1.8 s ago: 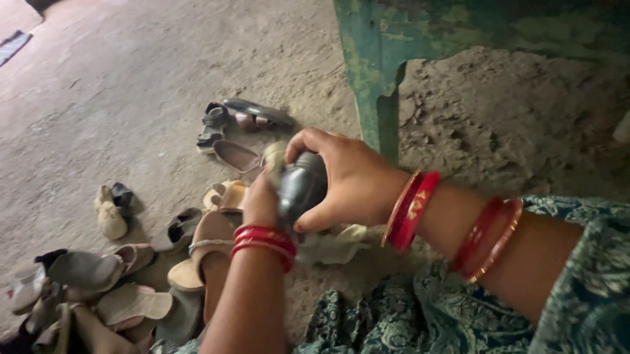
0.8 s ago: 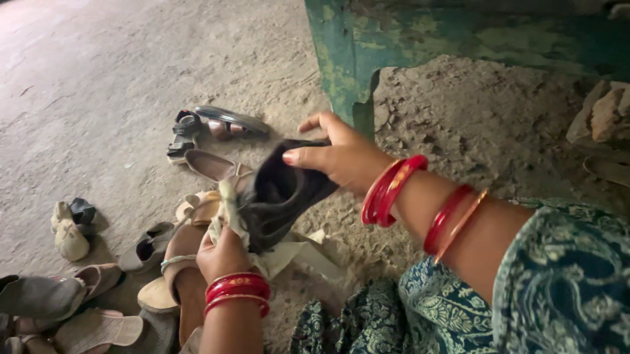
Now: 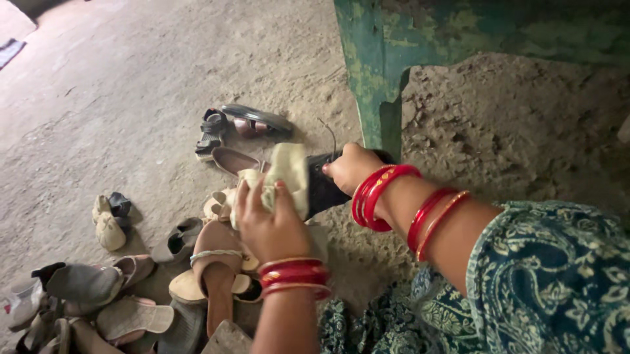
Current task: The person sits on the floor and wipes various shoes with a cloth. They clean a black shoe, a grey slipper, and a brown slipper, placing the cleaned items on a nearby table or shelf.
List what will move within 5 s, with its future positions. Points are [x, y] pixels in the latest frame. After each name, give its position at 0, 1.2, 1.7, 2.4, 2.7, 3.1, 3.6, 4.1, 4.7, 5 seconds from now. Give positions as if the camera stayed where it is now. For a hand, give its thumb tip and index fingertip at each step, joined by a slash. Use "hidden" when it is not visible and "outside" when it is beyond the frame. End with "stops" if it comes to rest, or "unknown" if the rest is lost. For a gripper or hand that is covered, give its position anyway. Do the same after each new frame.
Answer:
black lace-up shoe: [323, 183] [322, 177] [328, 179] [310, 190] [307, 156] [279, 153] [261, 153] [291, 175] [295, 168] [306, 159]
cream cloth: [281, 182] [267, 178] [280, 181] [280, 145] [307, 152] [276, 164] [268, 157] [249, 170] [243, 204] [275, 148]
left hand: [276, 183]/[263, 180] [297, 146]/[284, 147] [285, 184]/[248, 160] [257, 127]/[238, 118] [311, 164]/[270, 134] [275, 173]/[242, 139] [284, 155]/[277, 134] [243, 147]/[244, 140] [224, 169]/[211, 163] [281, 136]/[274, 126]
right hand: [323, 170]/[343, 169] [310, 162]/[315, 150] [321, 153]/[325, 164] [322, 161]/[322, 165] [332, 160]/[337, 173] [315, 153]/[308, 150] [302, 148]/[300, 152] [291, 194]/[290, 184] [283, 208]/[270, 195] [294, 214]/[290, 210]

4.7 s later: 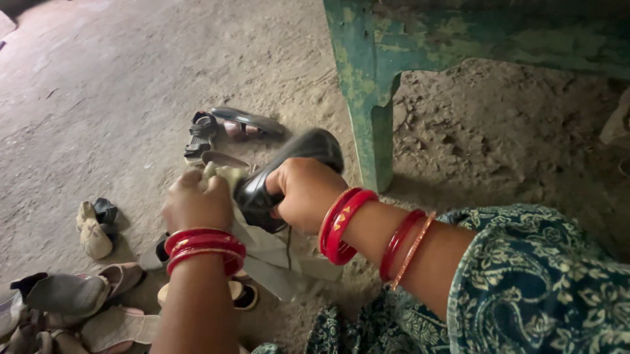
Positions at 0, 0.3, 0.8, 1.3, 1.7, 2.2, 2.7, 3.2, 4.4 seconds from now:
black lace-up shoe: [288, 175] [299, 166] [271, 179] [275, 197] [309, 215] [289, 203] [286, 207] [267, 183] [300, 196]
cream cloth: [236, 211] [268, 155] [286, 259] [284, 271] [262, 224] [251, 166] [246, 174] [288, 259] [213, 180]
left hand: [216, 176]/[203, 170] [274, 143]/[267, 133] [232, 167]/[226, 170] [257, 175]/[229, 166] [238, 159]/[192, 151] [234, 158]/[212, 138] [255, 180]/[240, 166] [226, 184]/[220, 172] [281, 142]/[268, 133]
right hand: [277, 216]/[264, 203] [289, 221]/[284, 218] [298, 220]/[284, 223] [285, 213]/[285, 208] [290, 199]/[295, 192] [279, 203]/[258, 189] [255, 200]/[246, 197] [270, 202]/[251, 203] [304, 178]/[300, 170]

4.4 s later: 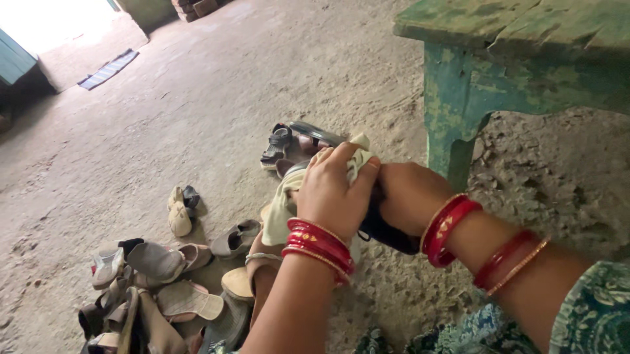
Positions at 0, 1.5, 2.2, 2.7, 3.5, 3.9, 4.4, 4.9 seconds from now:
black lace-up shoe: [374, 214] [452, 91] outside outside outside outside hidden hidden
cream cloth: [310, 187] [388, 326] stops
left hand: [373, 164]/[358, 154] [507, 161]/[443, 118] outside outside outside outside unknown
right hand: [381, 198]/[377, 191] [495, 47]/[462, 78] outside outside outside outside unknown

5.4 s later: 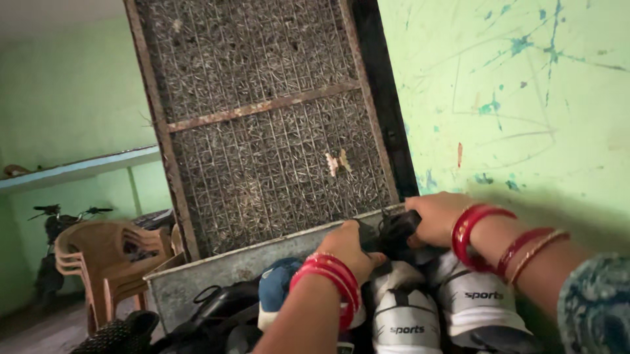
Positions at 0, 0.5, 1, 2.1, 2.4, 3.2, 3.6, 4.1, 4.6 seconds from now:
black lace-up shoe: [366, 236] [371, 243] [355, 245] hidden hidden hidden hidden hidden hidden
left hand: [384, 259]/[358, 237] [385, 269]/[357, 231] [325, 244]/[335, 198] outside/[152, 296] unknown
right hand: [412, 244]/[408, 220] [414, 259]/[406, 220] [412, 230]/[396, 178] outside/[153, 253] outside unknown

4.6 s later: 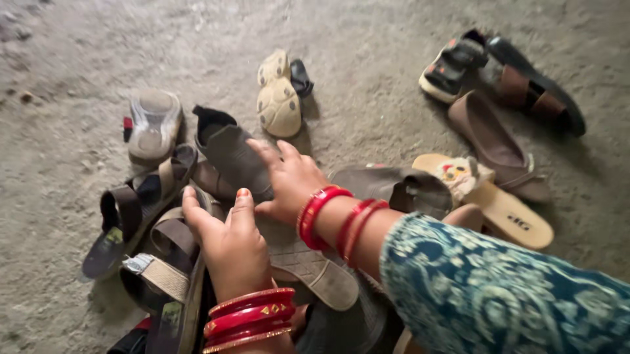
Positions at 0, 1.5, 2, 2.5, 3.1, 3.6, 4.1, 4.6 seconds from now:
cream cloth: outside outside outside outside [554, 334] outside outside outside
grey slip-on shoe: [234, 155] outside outside outside outside outside outside outside
left hand: [243, 192]/[198, 185] outside/[583, 284] outside outside [564, 351]/[551, 337] outside outside outside
right hand: [254, 208]/[255, 137] outside outside outside outside outside outside outside

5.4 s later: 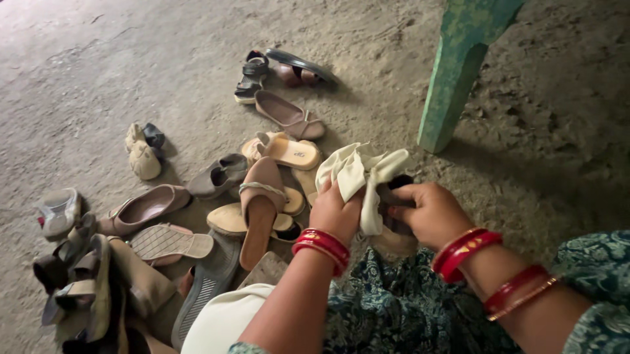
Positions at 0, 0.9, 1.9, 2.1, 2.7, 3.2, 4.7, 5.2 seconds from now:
cream cloth: [362, 182] [348, 209] [348, 209] [348, 209] [348, 209] [340, 196] outside outside
grey slip-on shoe: [394, 211] [384, 203] [384, 203] [384, 203] [384, 203] [377, 197] [459, 51] [461, 43]
left hand: [360, 187]/[355, 172] [336, 199]/[323, 162] [275, 196]/[262, 161] [272, 194]/[254, 165] [376, 201]/[353, 164] [364, 241]/[357, 206] [406, 64]/[352, 80] [421, 95]/[406, 90]
right hand: [390, 210]/[379, 199] [311, 328]/[305, 303] [239, 245]/[246, 200] [268, 228]/[278, 178] [408, 214]/[407, 200] [384, 252]/[382, 242] [406, 101]/[401, 109] [413, 73]/[410, 71]

